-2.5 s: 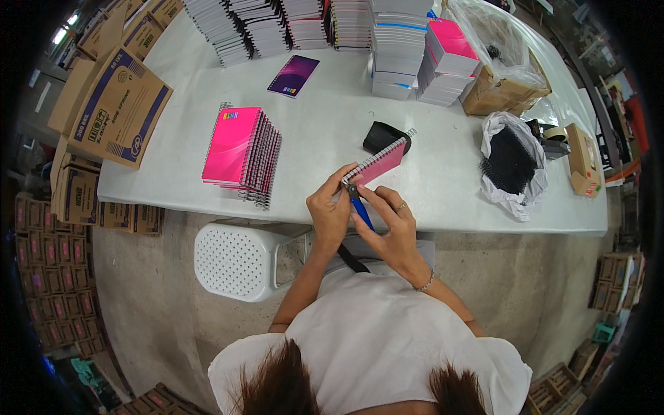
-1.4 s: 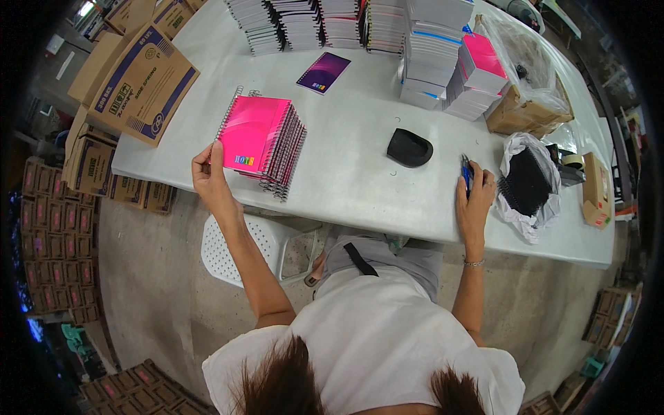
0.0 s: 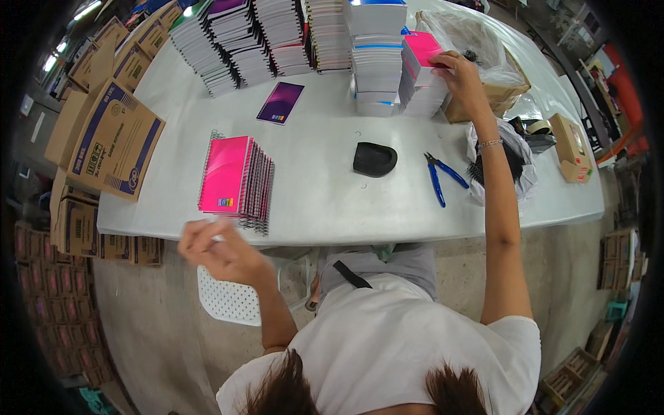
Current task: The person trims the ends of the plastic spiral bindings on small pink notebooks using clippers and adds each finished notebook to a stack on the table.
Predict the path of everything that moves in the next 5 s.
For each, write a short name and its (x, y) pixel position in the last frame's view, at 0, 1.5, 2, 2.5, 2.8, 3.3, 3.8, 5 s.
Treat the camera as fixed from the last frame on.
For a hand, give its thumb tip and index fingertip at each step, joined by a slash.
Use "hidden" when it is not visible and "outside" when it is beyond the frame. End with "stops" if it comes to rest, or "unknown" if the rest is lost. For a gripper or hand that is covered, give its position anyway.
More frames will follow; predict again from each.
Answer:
pink notebook: (424, 49) (422, 45) (421, 46) (476, 93) (409, 226) (368, 190) stops
left hand: (226, 216)/(222, 218) (356, 173)/(352, 157) (353, 173)/(351, 159) (354, 164)/(367, 155) (401, 207)/(431, 218) (370, 197)/(374, 186) (399, 207)/(379, 192) (396, 203)/(381, 188)
right hand: (436, 69)/(433, 57) (436, 65)/(432, 56) (434, 68)/(426, 43) (502, 86)/(501, 69) (439, 188)/(429, 187) (504, 186)/(509, 178) (513, 184)/(514, 175) (409, 203)/(410, 191)

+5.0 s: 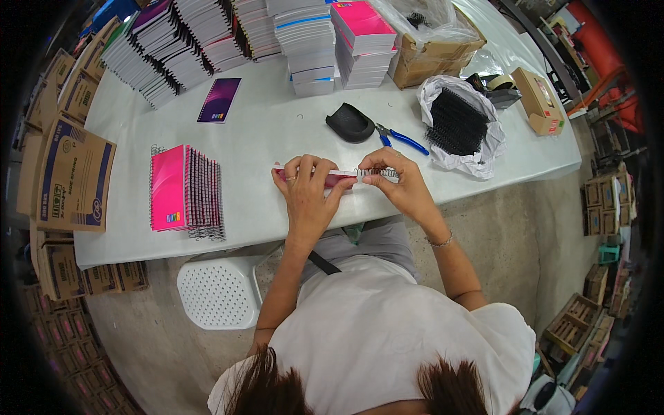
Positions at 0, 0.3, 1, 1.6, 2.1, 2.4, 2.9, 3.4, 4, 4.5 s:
black rubber pad: (350, 122) (350, 122) (350, 122) (350, 122) (344, 139) (365, 171) (347, 188) (348, 176) (334, 170) (325, 178)
black plastic spiral coil: (380, 173) (381, 174) (391, 169) (385, 171) (382, 195) (376, 200) (351, 205) (359, 199) (356, 190) (340, 198)
left hand: (352, 183)/(332, 170) (352, 182)/(333, 170) (347, 179)/(334, 167) (338, 179)/(305, 162) (331, 190)/(291, 164) (334, 192)/(295, 165) (324, 189)/(294, 165) (327, 191)/(295, 162) (328, 192)/(294, 162) (325, 194)/(274, 139)
right hand: (364, 182)/(364, 168) (364, 183)/(364, 171) (358, 172)/(360, 169) (364, 144)/(357, 132) (351, 151)/(347, 128) (374, 192)/(346, 166) (362, 198)/(341, 176) (358, 191)/(341, 168) (343, 178)/(328, 159) (330, 182)/(321, 158)

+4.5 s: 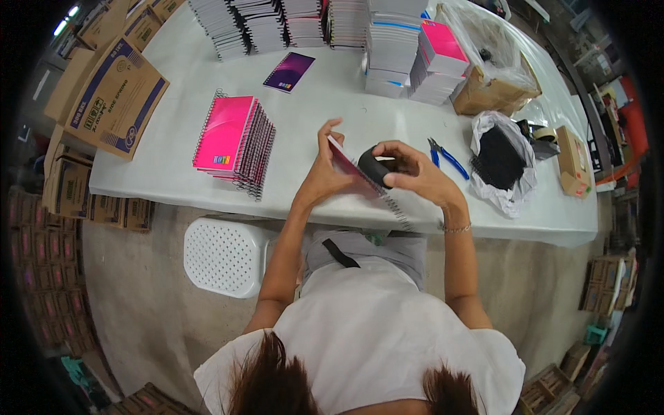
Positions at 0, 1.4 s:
black rubber pad: (376, 167) (358, 146)
black plastic spiral coil: (380, 192) (366, 172)
left hand: (368, 184)/(335, 120) (369, 190)/(345, 129)
right hand: (380, 172)/(375, 149) (367, 163)/(359, 139)

